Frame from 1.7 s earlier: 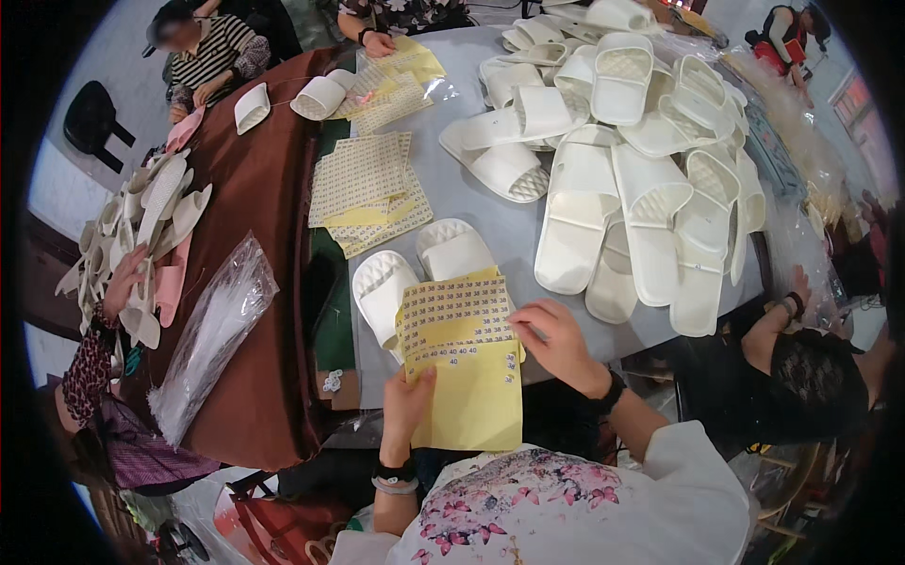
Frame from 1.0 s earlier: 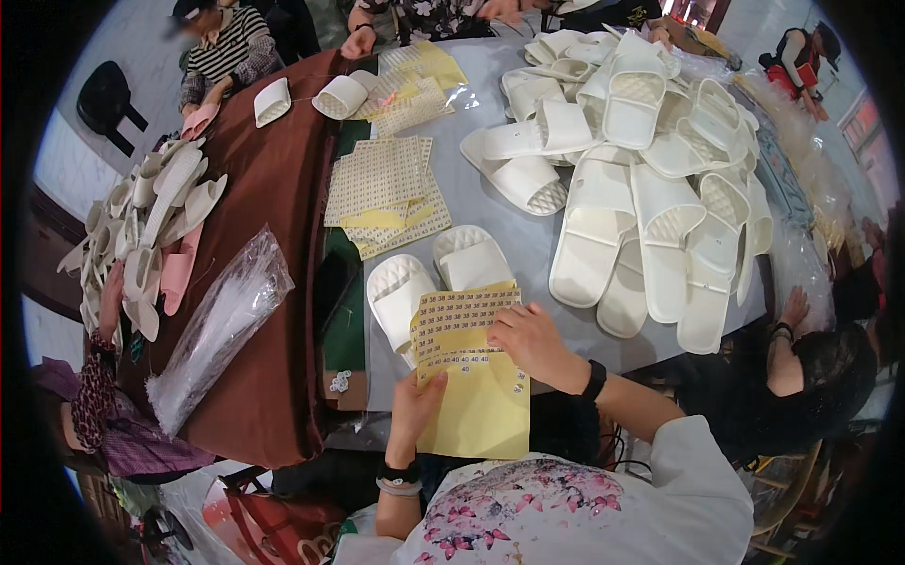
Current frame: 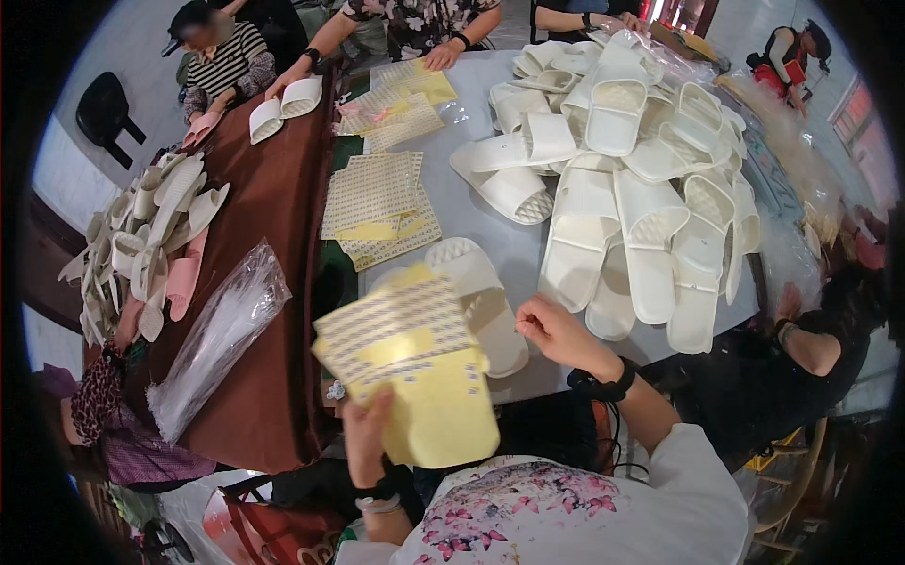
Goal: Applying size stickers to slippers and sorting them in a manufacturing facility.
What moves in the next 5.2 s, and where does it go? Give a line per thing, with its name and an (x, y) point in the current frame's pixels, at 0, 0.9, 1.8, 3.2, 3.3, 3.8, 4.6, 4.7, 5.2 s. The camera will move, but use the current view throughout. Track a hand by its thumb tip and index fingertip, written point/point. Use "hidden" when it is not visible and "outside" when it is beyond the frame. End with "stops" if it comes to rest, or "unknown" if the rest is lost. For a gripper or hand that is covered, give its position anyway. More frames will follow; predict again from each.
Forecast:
yellow size sticker sheets: (413, 367) (221, 391) (288, 366) (276, 365) (277, 368) (277, 365) (421, 333) stops
white slipper: (392, 278) (392, 278) (420, 338) (682, 93) stops
left hand: (387, 391)/(390, 385) (224, 415)/(225, 399) (272, 408)/(271, 400) (261, 398)/(263, 389) (262, 400)/(264, 391) (265, 400)/(264, 390) (399, 339)/(359, 329) (383, 347)/(336, 337) unknown
right hand: (521, 328)/(523, 324) (506, 346)/(512, 335) (420, 343)/(440, 330) unknown

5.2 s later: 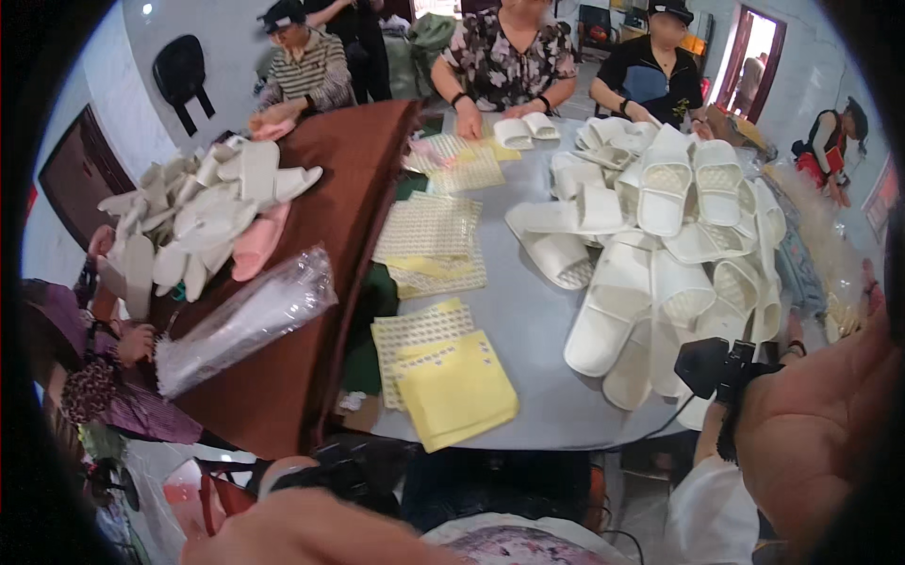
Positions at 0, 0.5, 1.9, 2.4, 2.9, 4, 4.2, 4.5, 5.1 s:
yellow size sticker sheets: (444, 374) (444, 374) (444, 374) (444, 374) (444, 374) (448, 374) (437, 377) (342, 369) (256, 412)
white slipper: hidden hidden hidden hidden hidden (171, 247) (171, 247) (171, 247) (200, 245)

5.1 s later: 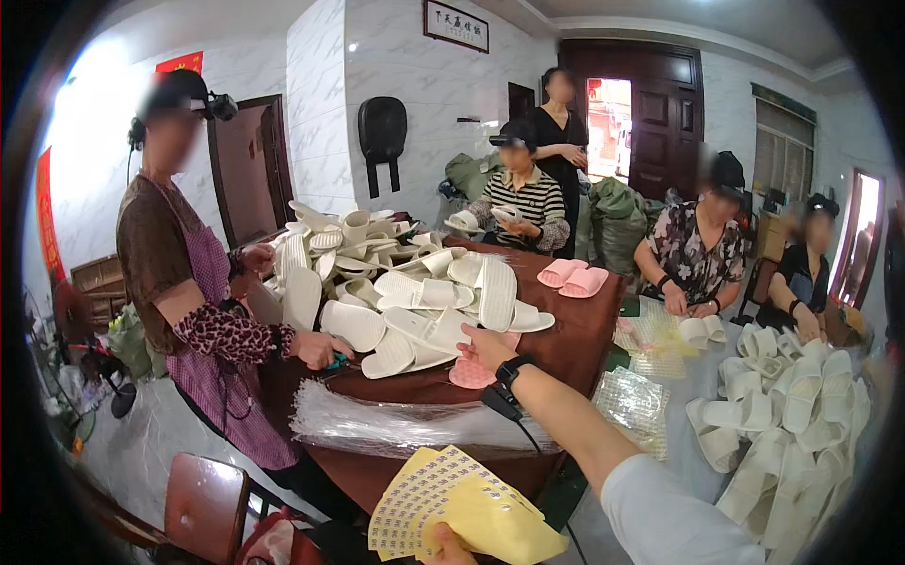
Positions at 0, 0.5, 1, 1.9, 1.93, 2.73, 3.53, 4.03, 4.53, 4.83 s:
yellow size sticker sheets: (460, 511) (458, 501) (529, 541) (606, 517) (612, 516) (634, 548) (613, 548) (625, 542) (625, 547) (630, 539)
white slipper: (436, 333) (539, 336) (715, 454) (693, 514) (703, 507) stops
white slipper: hidden hidden (667, 439) (646, 493) stops
left hand: (443, 527)/(444, 524) (437, 520)/(428, 508) (503, 550)/(503, 539) (577, 526)/(576, 517) (580, 524)/(579, 516) (598, 552)/(596, 545) (575, 555)/(564, 538) (583, 554)/(572, 538) (581, 559)/(578, 549) (590, 550)/(585, 543)
right hand: (459, 326)/(461, 335) (580, 307)/(579, 314) (724, 403)/(716, 392) (691, 519)/(697, 499) (690, 532)/(699, 510) (682, 561)/(687, 551) (678, 548)/(680, 545) (670, 550)/(677, 547) (678, 552)/(681, 549) (692, 551)/(691, 551)

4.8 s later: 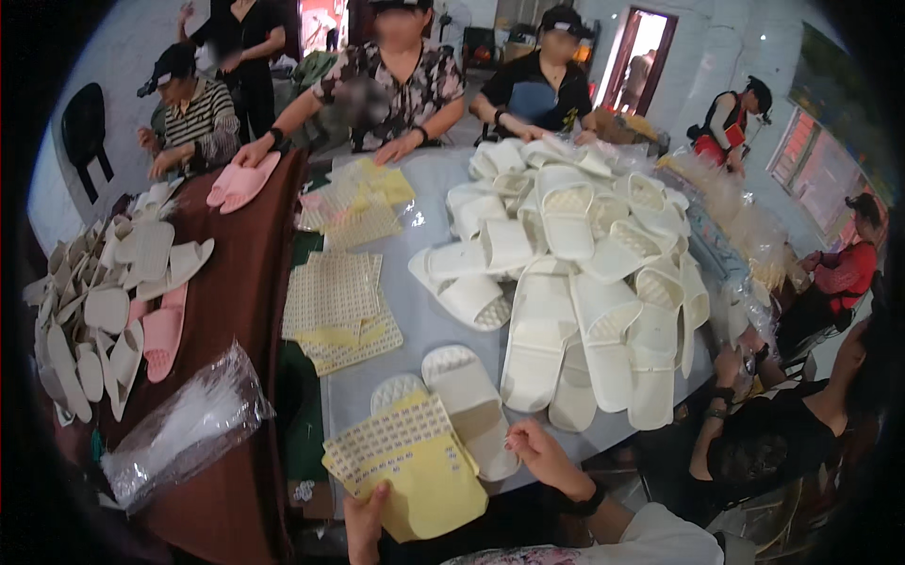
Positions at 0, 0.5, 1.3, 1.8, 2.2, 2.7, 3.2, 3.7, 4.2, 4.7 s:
yellow size sticker sheets: (407, 466) (435, 450) (335, 471) (410, 471) (417, 472) (369, 471) (340, 445) (339, 450) (338, 446) (336, 460)
white slipper: (471, 410) (471, 410) (471, 410) (471, 410) (471, 410) (471, 410) (471, 410) (471, 410) (470, 397) (621, 344)
white slipper: (399, 397) (399, 397) (399, 397) (399, 397) (399, 397) (399, 397) (399, 397) (399, 397) (421, 438) (539, 392)
left hand: (384, 484)/(379, 474) (419, 472)/(418, 469) (321, 500)/(314, 485) (390, 495)/(389, 488) (400, 496)/(395, 491) (350, 495)/(341, 483) (354, 468)/(349, 449) (354, 471)/(350, 452) (355, 469)/(353, 449) (353, 479)/(347, 461)
right hand: (511, 439)/(512, 437) (505, 471)/(509, 463) (528, 441)/(533, 433) (503, 458)/(501, 442) (473, 468)/(477, 460) (488, 449)/(495, 444) (482, 450)/(487, 442) (485, 440)/(485, 432) (432, 448)/(435, 426) (549, 426)/(562, 382)

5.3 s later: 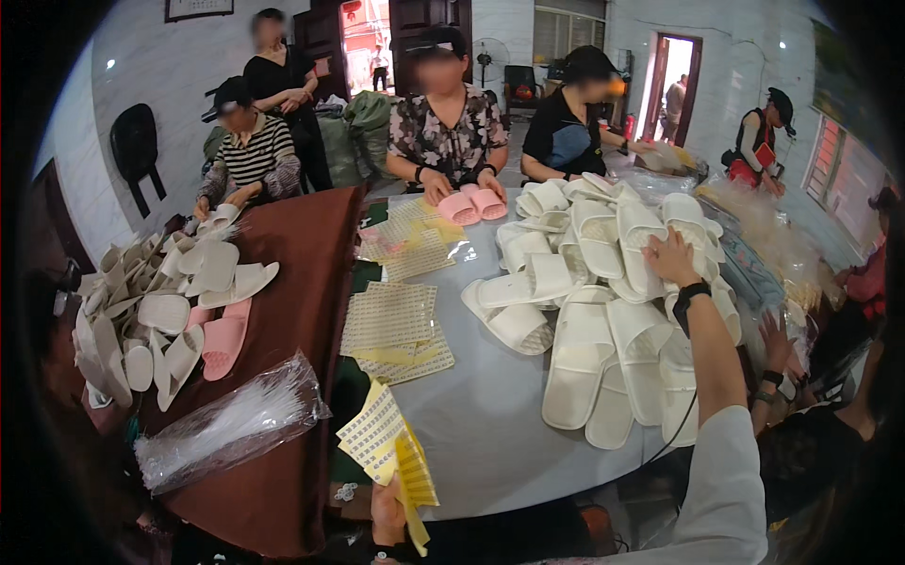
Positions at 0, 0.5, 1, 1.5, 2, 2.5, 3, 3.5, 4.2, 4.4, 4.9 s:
yellow size sticker sheets: (387, 452) (421, 459) (444, 470) (453, 473) (422, 472) (389, 487) (386, 466) (387, 467) (443, 442) (455, 476) (473, 481)
pink slipper: (225, 339) (225, 339) (225, 339) (209, 322) (241, 220) (475, 359) (479, 403) (475, 407) (503, 405) (493, 396) (491, 397)
pink slipper: (199, 316) (199, 316) (199, 316) (193, 321) (222, 326) (442, 391) (452, 425) stops
left hand: (394, 479)/(394, 460) (410, 476)/(410, 455) (425, 480)/(427, 461) (438, 482)/(442, 464) (416, 482)/(411, 459) (392, 489)/(394, 474) (393, 481)/(393, 462) (394, 483)/(391, 462) (423, 458)/(422, 445) (433, 479)/(434, 470) (446, 494)/(444, 487)
right hand: (645, 254)/(651, 239) (523, 288)/(513, 255) (253, 356)/(250, 316) (218, 331)/(227, 319) (259, 171)/(245, 196) (488, 354)/(484, 323) (510, 406)/(481, 377) (473, 437)/(474, 425) (527, 462)/(527, 449) (524, 450)/(522, 440) (513, 443)/(507, 431)

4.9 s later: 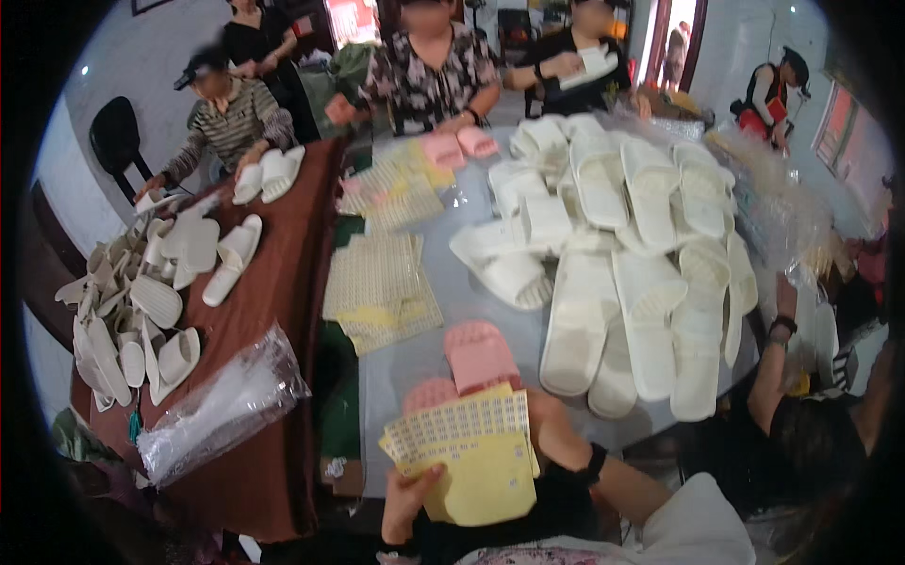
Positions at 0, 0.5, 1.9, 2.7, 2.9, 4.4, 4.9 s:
yellow size sticker sheets: (467, 452) (493, 448) (489, 445) (489, 443) (476, 446) (442, 433) (379, 441)
left hand: (437, 467)/(436, 458) (461, 461)/(462, 454) (460, 458)/(459, 454) (458, 458)/(457, 454) (444, 460)/(445, 456) (424, 456)/(423, 452) (360, 465)/(353, 449)
right hand: (507, 412)/(501, 398) (517, 399)/(496, 392) (529, 445)/(535, 437) (544, 425)/(543, 420) (555, 424)/(554, 420) (504, 453)/(508, 445) (540, 441)/(548, 436)

